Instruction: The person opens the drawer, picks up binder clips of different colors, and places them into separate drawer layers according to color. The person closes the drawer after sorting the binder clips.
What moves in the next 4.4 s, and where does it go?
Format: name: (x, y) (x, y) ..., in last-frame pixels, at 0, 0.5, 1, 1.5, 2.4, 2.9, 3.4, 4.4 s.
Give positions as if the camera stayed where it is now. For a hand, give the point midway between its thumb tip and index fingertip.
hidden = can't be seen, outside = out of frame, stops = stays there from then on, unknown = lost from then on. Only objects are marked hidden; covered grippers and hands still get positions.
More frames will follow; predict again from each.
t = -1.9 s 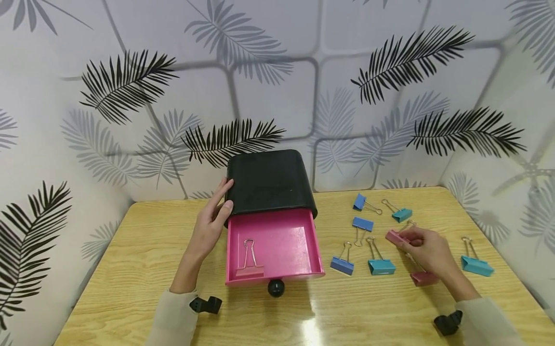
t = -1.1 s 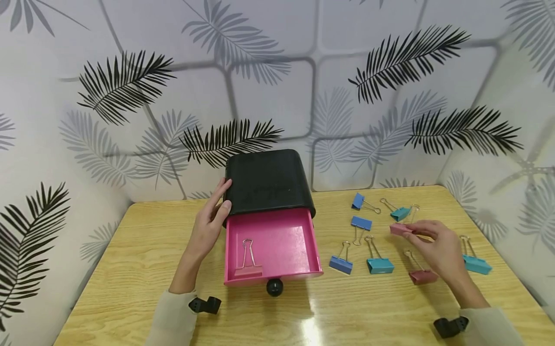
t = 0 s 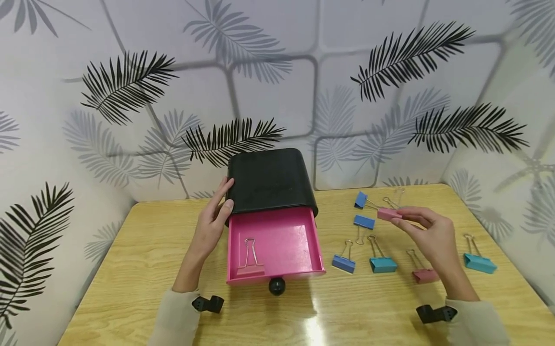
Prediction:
large pink binder clip: (389, 213) (389, 206) (386, 204) (379, 207) (366, 212) (358, 216) (345, 223) (327, 236)
right hand: (387, 212) (387, 205) (383, 204) (377, 207) (368, 213) (360, 218) (349, 225) (332, 237)

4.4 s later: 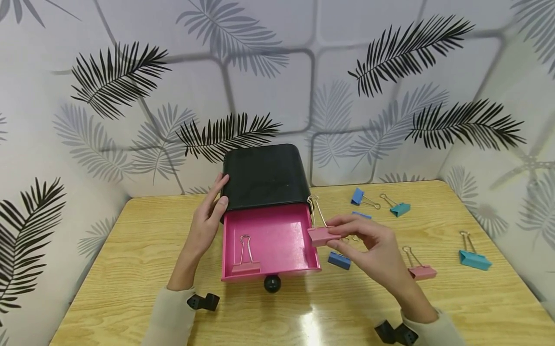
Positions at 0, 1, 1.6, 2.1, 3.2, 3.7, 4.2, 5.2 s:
large pink binder clip: (323, 234) (305, 244) (294, 249) (289, 249) (277, 253) (274, 258) stops
right hand: (328, 234) (311, 243) (301, 245) (296, 245) (284, 249) (282, 252) (284, 253) (281, 257)

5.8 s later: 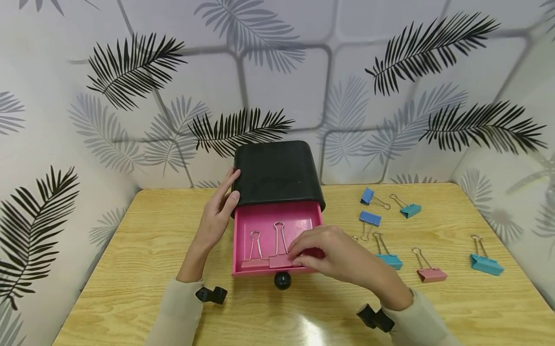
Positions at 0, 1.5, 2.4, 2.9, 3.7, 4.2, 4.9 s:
right hand: (292, 255) (324, 241) (366, 251) (384, 250) (405, 248) (417, 249) (419, 254)

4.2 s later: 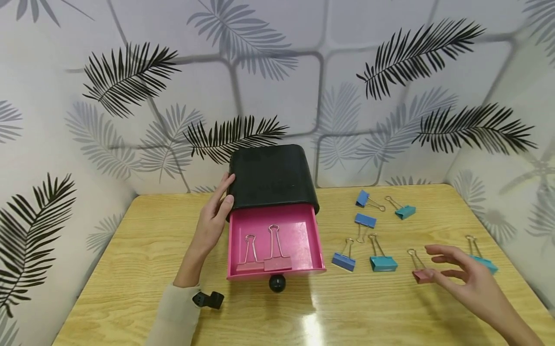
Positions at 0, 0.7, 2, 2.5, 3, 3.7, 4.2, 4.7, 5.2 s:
pink binder clip: (425, 275) (425, 275) (427, 275) (428, 271) (422, 265) (406, 248) (393, 242) (379, 229) (361, 218)
right hand: (416, 251) (419, 257) (414, 269) (415, 264) (408, 258) (394, 243) (385, 237) (373, 226) (358, 217)

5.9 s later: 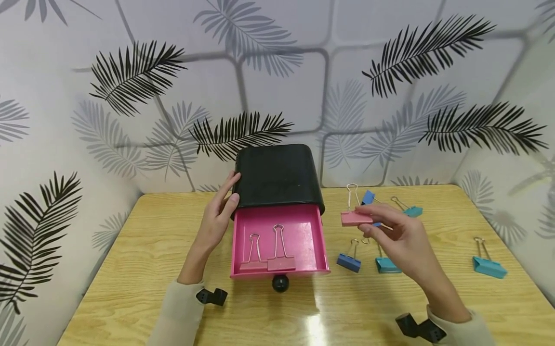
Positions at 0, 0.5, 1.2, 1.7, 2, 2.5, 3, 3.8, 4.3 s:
pink binder clip: (356, 217) (344, 223) (326, 231) (317, 238) (313, 243) (306, 251) (303, 256) (300, 262) (305, 262)
right hand: (354, 216) (344, 223) (331, 232) (323, 238) (320, 241) (312, 247) (309, 251) (307, 255) (313, 251)

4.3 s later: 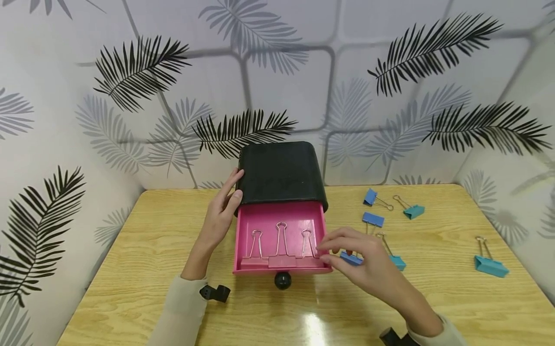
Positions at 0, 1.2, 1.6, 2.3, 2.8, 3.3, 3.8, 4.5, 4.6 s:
large pink binder clip: (282, 259) (282, 259) (282, 259) (282, 259) (282, 259) (282, 249) (282, 234) hidden hidden
pink binder clip: (309, 260) (309, 260) (309, 260) (309, 260) (309, 260) (309, 250) (307, 234) hidden hidden
pink drawer with black knob: (282, 238) (282, 238) (282, 238) (282, 239) (283, 238) (282, 231) (282, 225) (281, 216) (281, 215)
right hand: (317, 250) (301, 280) (289, 280) (284, 276) (284, 275) (284, 265) (283, 249) (282, 229) (282, 226)

